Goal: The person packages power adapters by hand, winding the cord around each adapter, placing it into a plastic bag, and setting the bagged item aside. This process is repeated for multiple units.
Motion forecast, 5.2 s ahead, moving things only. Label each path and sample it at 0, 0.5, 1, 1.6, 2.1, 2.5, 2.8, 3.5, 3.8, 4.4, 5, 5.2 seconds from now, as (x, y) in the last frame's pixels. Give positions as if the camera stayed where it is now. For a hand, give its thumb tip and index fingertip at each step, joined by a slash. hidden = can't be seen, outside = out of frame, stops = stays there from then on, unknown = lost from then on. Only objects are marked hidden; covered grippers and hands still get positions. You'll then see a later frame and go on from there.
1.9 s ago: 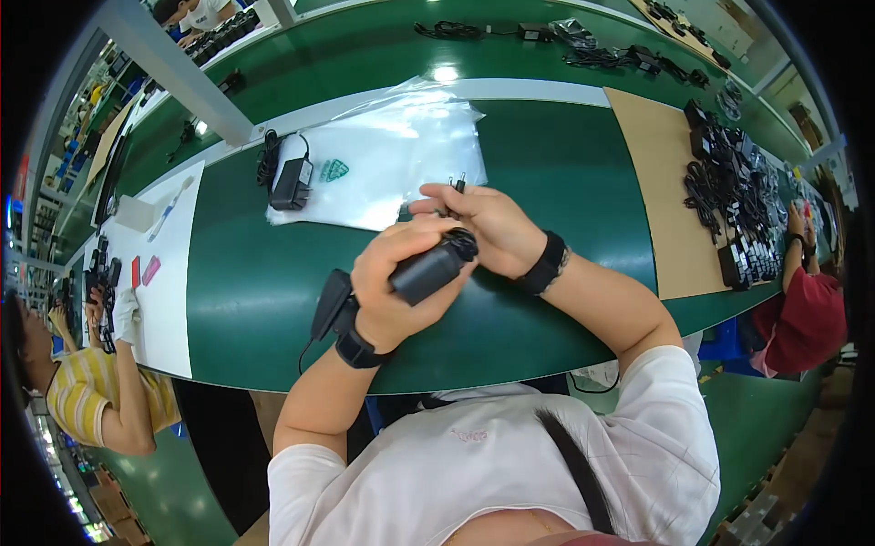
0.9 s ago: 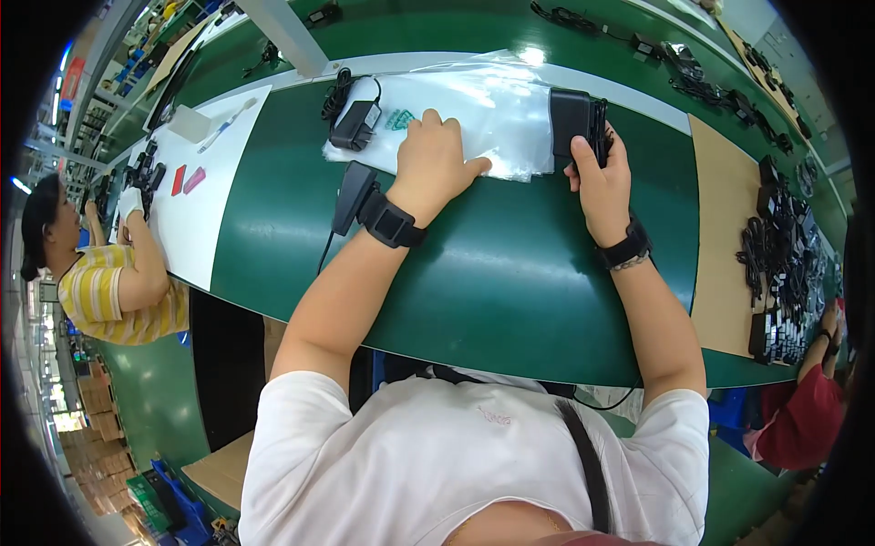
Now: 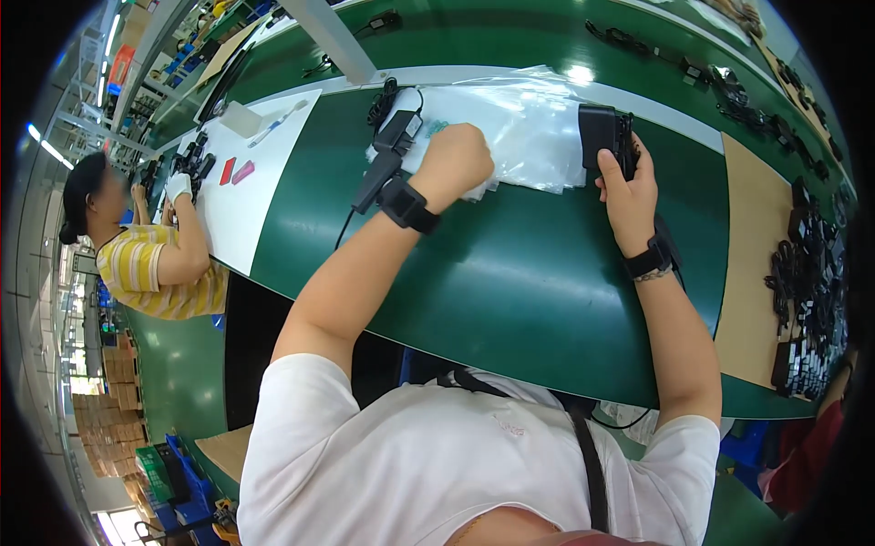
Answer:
black power adapter with cord: (603, 138) (597, 136) (603, 136) (523, 86) (522, 96) (498, 159) (478, 97) (445, 142) (443, 117) (429, 129) (397, 124) (414, 128)
clear plastic bag: (499, 134) (488, 146) (488, 146) (454, 148) (451, 146) (447, 116) (428, 77) (437, 155) (446, 131) (452, 140) (423, 123) (442, 98)
left hand: (477, 151)/(473, 155) (465, 130)/(456, 142) (496, 147)/(461, 153) (496, 156)/(464, 161) (478, 127)/(471, 136) (473, 126)/(472, 132) (490, 139)/(486, 130) (409, 94)/(443, 112) (434, 117)/(460, 118) (466, 155)/(473, 131) (443, 131)/(427, 103) (451, 139)/(445, 109)
right hand: (601, 150)/(620, 133) (597, 150)/(618, 130) (608, 148)/(613, 137) (541, 95)/(527, 104) (528, 111)/(533, 107) (492, 168)/(495, 134) (492, 111)/(494, 104) (455, 157)/(467, 122) (460, 140)/(482, 98) (466, 133)/(474, 99) (496, 120)/(490, 96) (519, 85)/(530, 60)

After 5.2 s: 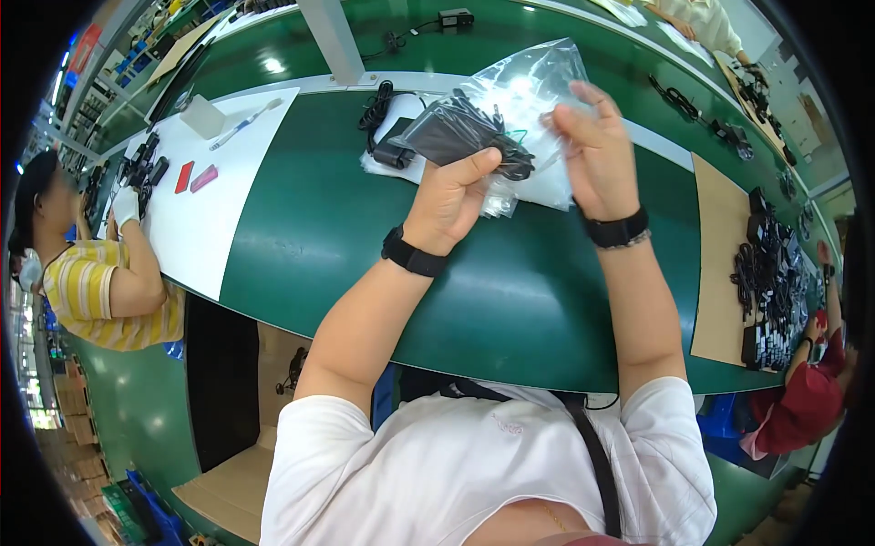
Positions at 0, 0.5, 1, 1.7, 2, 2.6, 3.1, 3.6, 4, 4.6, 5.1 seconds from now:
black power adapter with cord: (453, 136) (474, 150) (511, 165) (493, 188) (485, 181) (594, 55) (634, 85) stops
clear plastic bag: (499, 112) (515, 120) (514, 144) (481, 179) (481, 176) (592, 54) (634, 85) stops
black power adapter with cord: (455, 19) (455, 19) (455, 19) (455, 19) (455, 19) (455, 19) (476, 6) (349, 83) (583, 241) (566, 235) (571, 246)
left hand: (492, 153)/(483, 121) (523, 169)/(516, 133) (503, 150)/(503, 148) (461, 132)/(470, 149) (472, 135)/(469, 146) (447, 120)/(428, 109) (437, 124)/(433, 123) (342, 101)/(382, 103) (530, 167)/(543, 200) (553, 196)/(580, 215) (571, 229)/(571, 214)
right hand: (561, 109)/(565, 84) (547, 129)/(508, 123) (525, 156)/(504, 138) (515, 155)/(489, 162) (519, 180)/(509, 184) (600, 65)/(591, 52) (438, 44)/(445, 38) (535, 175)/(508, 150) (621, 199)/(596, 156) (642, 349)/(613, 319) (593, 236)/(592, 212)

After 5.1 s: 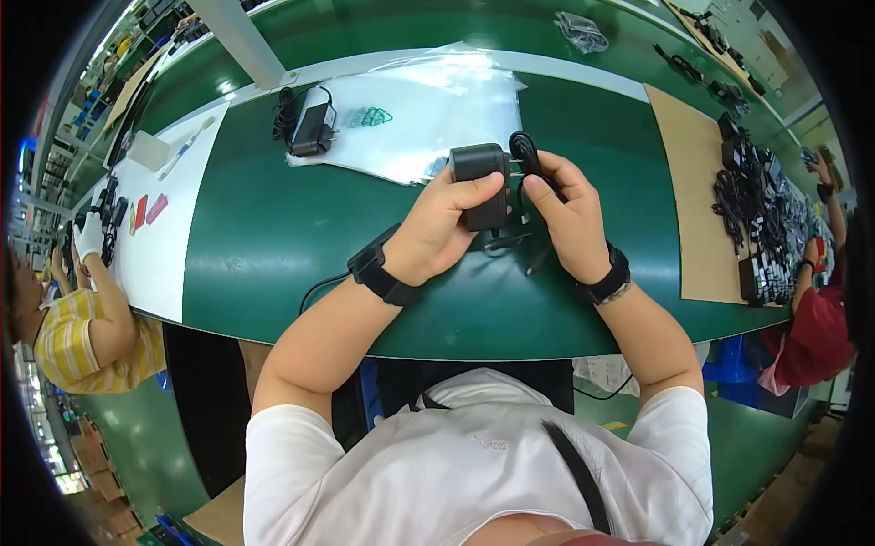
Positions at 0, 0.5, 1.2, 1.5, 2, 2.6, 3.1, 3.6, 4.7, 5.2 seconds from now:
black power adapter with cord: (481, 184) (469, 184) (487, 180) (483, 183) (490, 191) (475, 187) (456, 164) (489, 183) (626, 122) (632, 135)
clear plastic bag: hidden hidden hidden hidden (419, 122) (419, 122) (419, 122) (419, 122) (445, 96) (418, 115)
left hand: (496, 172)/(498, 158) (485, 167)/(482, 154) (505, 202)/(489, 173) (511, 212)/(497, 178) (520, 219)/(508, 176) (486, 187)/(463, 125) (481, 174)/(480, 152) (508, 207)/(510, 174) (439, 131)/(422, 133) (394, 119)/(386, 130)
right hand: (531, 178)/(527, 154) (512, 210)/(515, 153) (514, 230)/(517, 155) (510, 236)/(506, 162) (509, 231)/(514, 151) (506, 213)/(490, 221) (503, 232)/(474, 212) (528, 182)/(505, 166) (577, 147)/(584, 135) (567, 150)/(581, 137)

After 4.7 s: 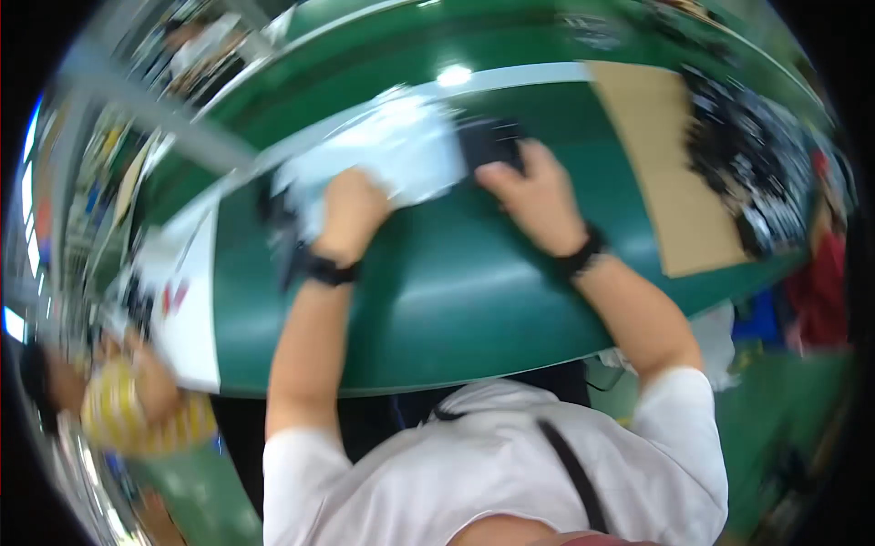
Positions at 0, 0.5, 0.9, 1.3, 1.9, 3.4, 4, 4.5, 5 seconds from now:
black power adapter with cord: (489, 143) (488, 151) (403, 140) (388, 183) (369, 176) (346, 197) (317, 198) (306, 203) (368, 204)
clear plastic bag: (376, 157) (358, 183) (362, 191) (346, 188) (326, 158) (374, 200) (344, 183) (351, 169) (388, 161)
left hand: (380, 191)/(368, 197) (335, 196)/(332, 208) (411, 202)/(382, 215) (355, 187)/(352, 203) (366, 194)/(349, 208) (364, 198)/(374, 188) (332, 201)/(326, 177) (335, 200)/(331, 175) (380, 206)/(373, 174)
right hand: (488, 170)/(498, 152) (482, 176)/(498, 154) (432, 144)/(412, 157) (400, 202)/(406, 154) (386, 181)/(390, 183) (368, 212)/(363, 163) (387, 177)/(404, 117) (404, 144)/(374, 155) (407, 138)/(402, 138)

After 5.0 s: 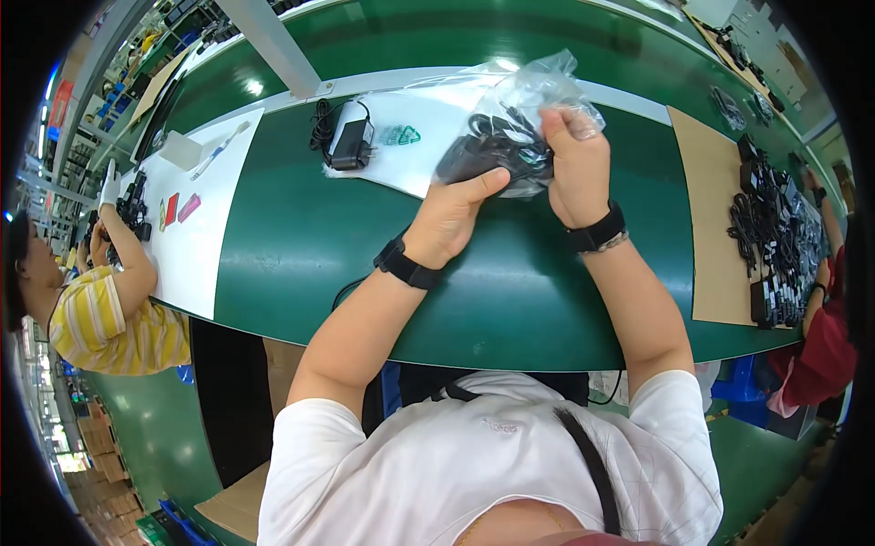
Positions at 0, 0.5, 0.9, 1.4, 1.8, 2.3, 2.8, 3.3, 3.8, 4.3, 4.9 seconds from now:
black power adapter with cord: (480, 158) (494, 173) (485, 168) (480, 163) (560, 29) (637, 64) stops
clear plastic bag: (522, 126) (497, 132) (469, 137) (481, 158) (559, 27) (637, 64) stops
black power adapter with cord: hidden hidden hidden hidden hidden (732, 133) (742, 103) (792, 121) (842, 211) (831, 205) (788, 185)
small black power adapter with cord: hidden hidden hidden hidden hidden hidden hidden (734, 181) (752, 194) (749, 253) (731, 267)
left hand: (500, 165)/(491, 131) (484, 147)/(465, 169) (468, 151)/(460, 162) (447, 139)/(441, 153) (401, 132)/(381, 115) (402, 133)/(391, 127) (418, 145)/(415, 136) (472, 136)/(467, 119) (581, 141)/(577, 126) (740, 236)/(750, 226) (736, 246)/(727, 243)
right hand: (545, 112)/(536, 110) (512, 123)/(502, 125) (497, 151)/(479, 150) (486, 174)/(478, 102) (554, 49)/(540, 30) (717, 114)/(723, 110) (731, 116)/(747, 114) (797, 130)/(786, 115) (842, 216)/(832, 199) (836, 213)/(826, 192) (788, 197)/(788, 195)

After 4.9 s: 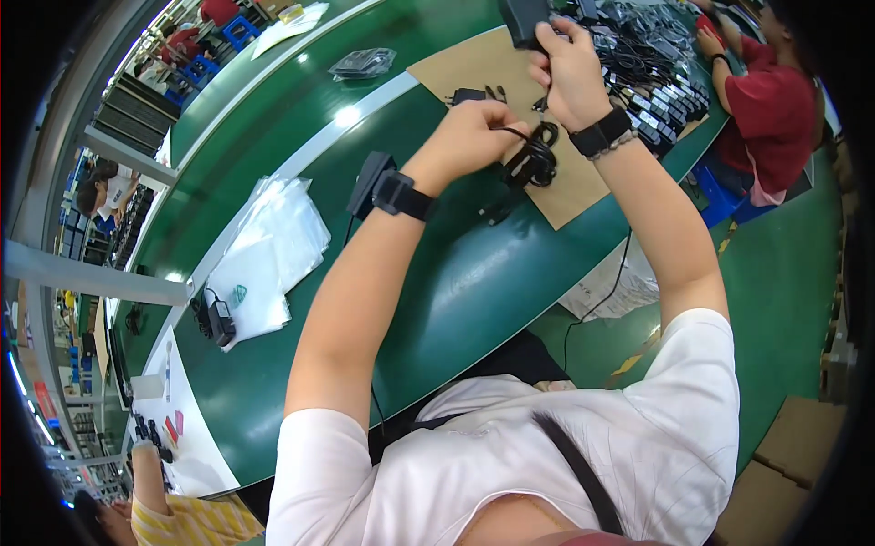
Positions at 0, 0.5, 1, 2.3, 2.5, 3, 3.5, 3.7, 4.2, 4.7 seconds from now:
black power adapter with cord: (526, 19) (548, 14) (571, 14) (553, 83) stops
small black power adapter with cord: (528, 164) (543, 140) (418, 287) (187, 336) (192, 319) (246, 291) (228, 316) (201, 333) (241, 319) (239, 303)
left hand: (528, 134)/(522, 138) (531, 152)/(525, 148) (446, 201)/(445, 193) (197, 300)/(204, 287) (205, 285)/(202, 272) (270, 279)/(247, 268) (273, 288)/(236, 288) (239, 298)/(204, 308) (279, 301)/(233, 303) (267, 290)/(242, 281)
right hand: (552, 26)/(558, 23) (545, 14)/(545, 2) (593, 27)/(586, 24) (307, 316)/(282, 265) (312, 262)/(302, 237) (276, 262)/(265, 237) (288, 313)/(247, 272) (276, 301)/(266, 285) (286, 281)/(278, 279) (288, 307)/(267, 256)

